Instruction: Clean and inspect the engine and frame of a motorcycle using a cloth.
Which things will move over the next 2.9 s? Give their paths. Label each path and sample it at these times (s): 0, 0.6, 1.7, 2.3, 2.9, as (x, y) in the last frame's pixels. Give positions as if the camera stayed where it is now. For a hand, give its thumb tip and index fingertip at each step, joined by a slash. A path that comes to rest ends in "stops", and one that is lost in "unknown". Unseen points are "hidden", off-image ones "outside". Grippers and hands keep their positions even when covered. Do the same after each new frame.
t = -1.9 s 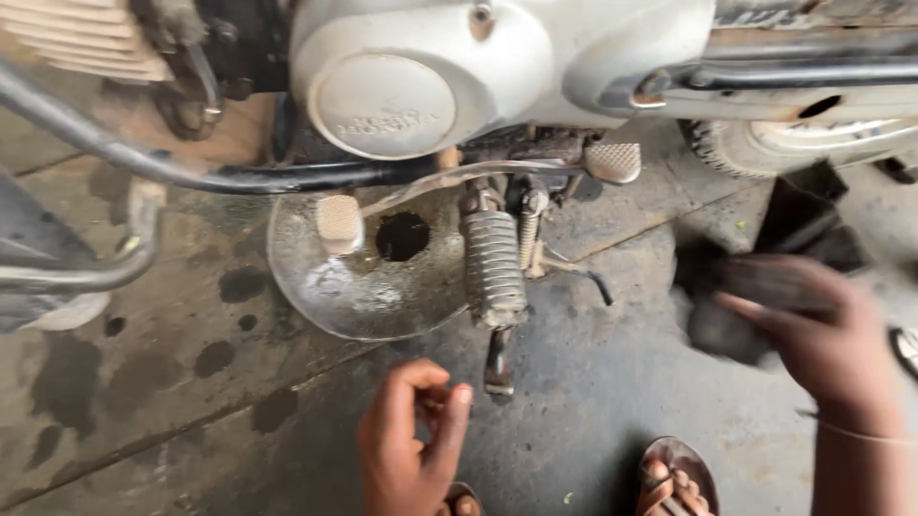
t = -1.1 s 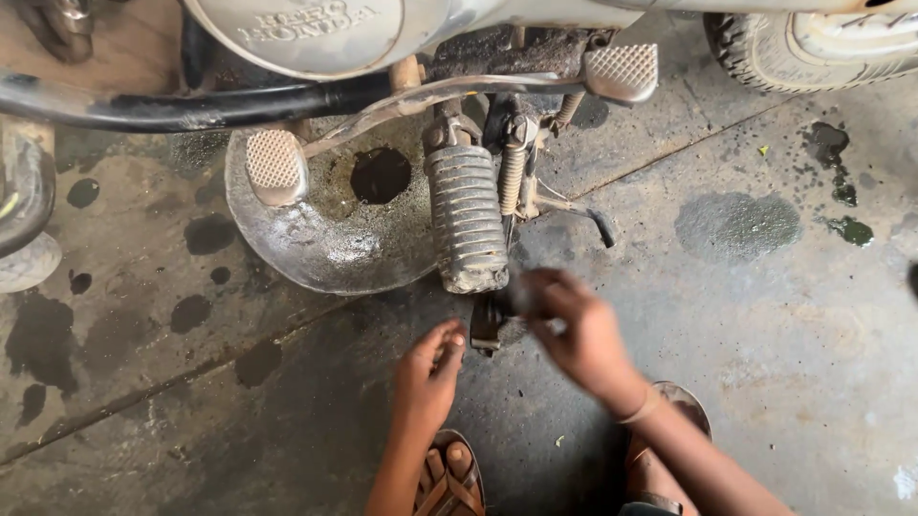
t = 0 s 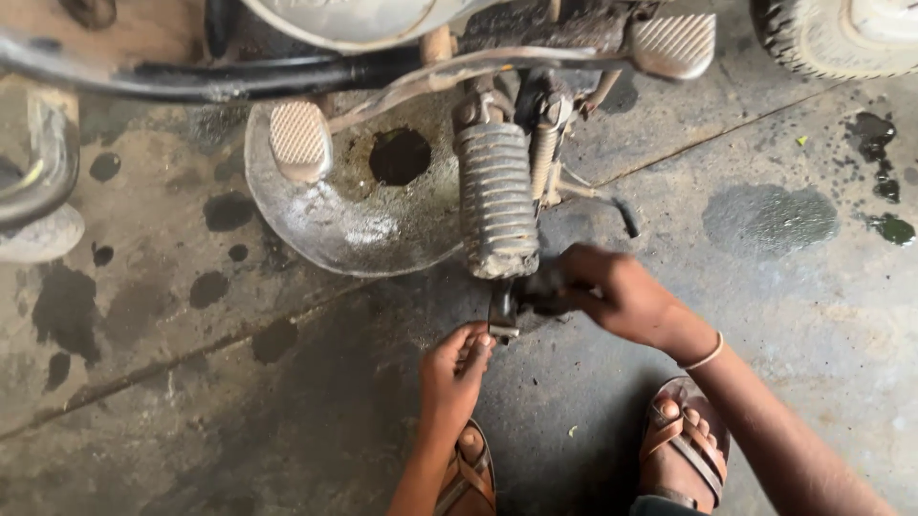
dark cleaning cloth: (545, 288) (557, 283) (556, 286) (555, 284) (564, 325)
left hand: (488, 336)/(491, 323) (481, 333)/(491, 329) (479, 334)/(488, 332) (482, 338)/(490, 335) (438, 322)/(438, 313)
right hand: (569, 306)/(551, 294) (519, 310)/(511, 288) (515, 315)/(503, 296) (507, 305)/(494, 279) (580, 351)/(564, 334)

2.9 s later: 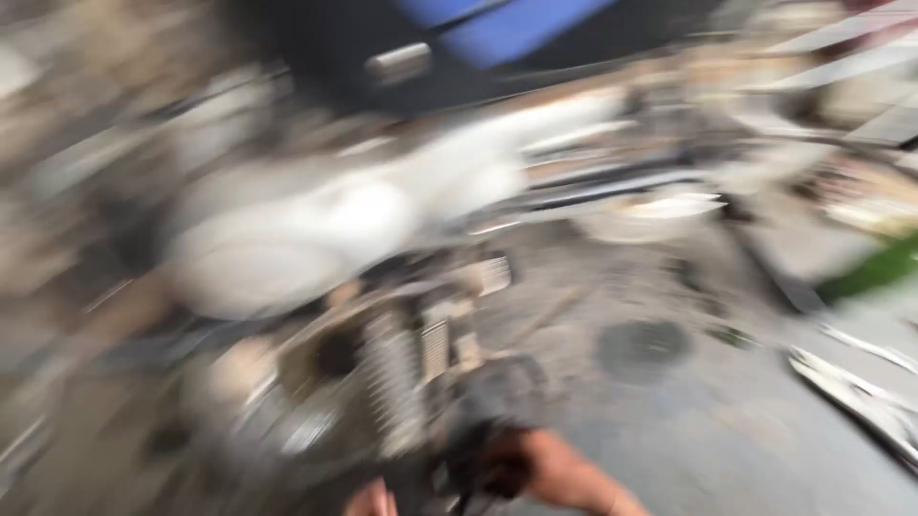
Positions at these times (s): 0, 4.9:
left hand: (376, 480)/(376, 470) outside/(460, 469)

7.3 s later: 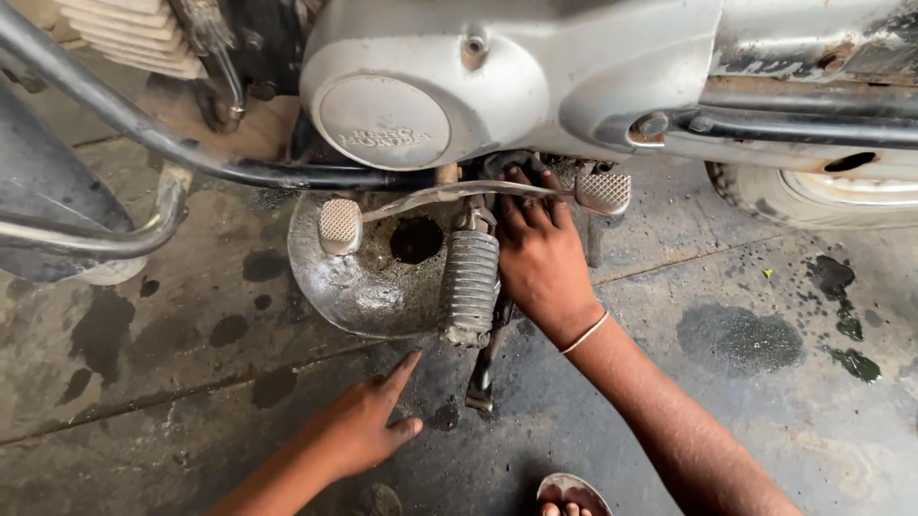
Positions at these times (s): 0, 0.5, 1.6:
dark cleaning cloth: (524, 186) (515, 186) (696, 385)
right hand: (503, 241)/(502, 202) (505, 253)/(505, 221) (835, 339)/(808, 348)

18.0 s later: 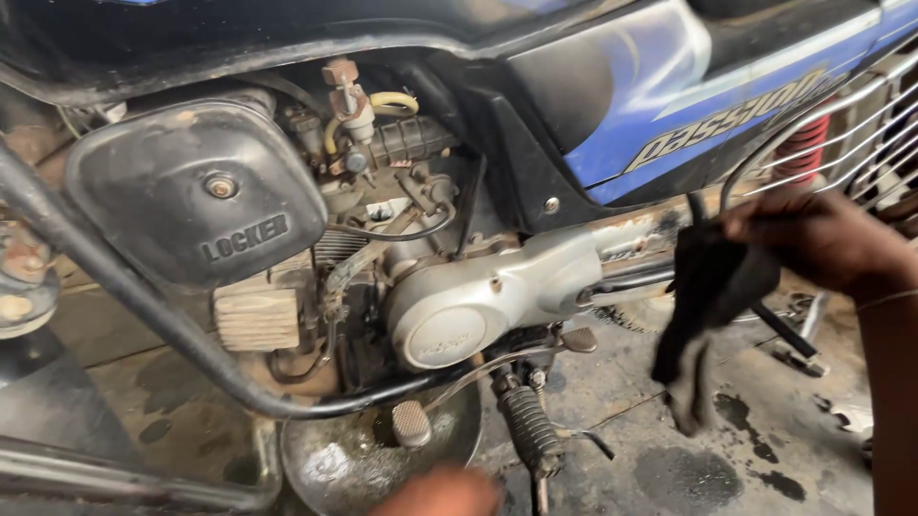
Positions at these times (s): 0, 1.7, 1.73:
dark cleaning cloth: (710, 308) (788, 376) (789, 377)
left hand: outside/(484, 508) (465, 239)/(451, 220) (461, 243)/(446, 224)

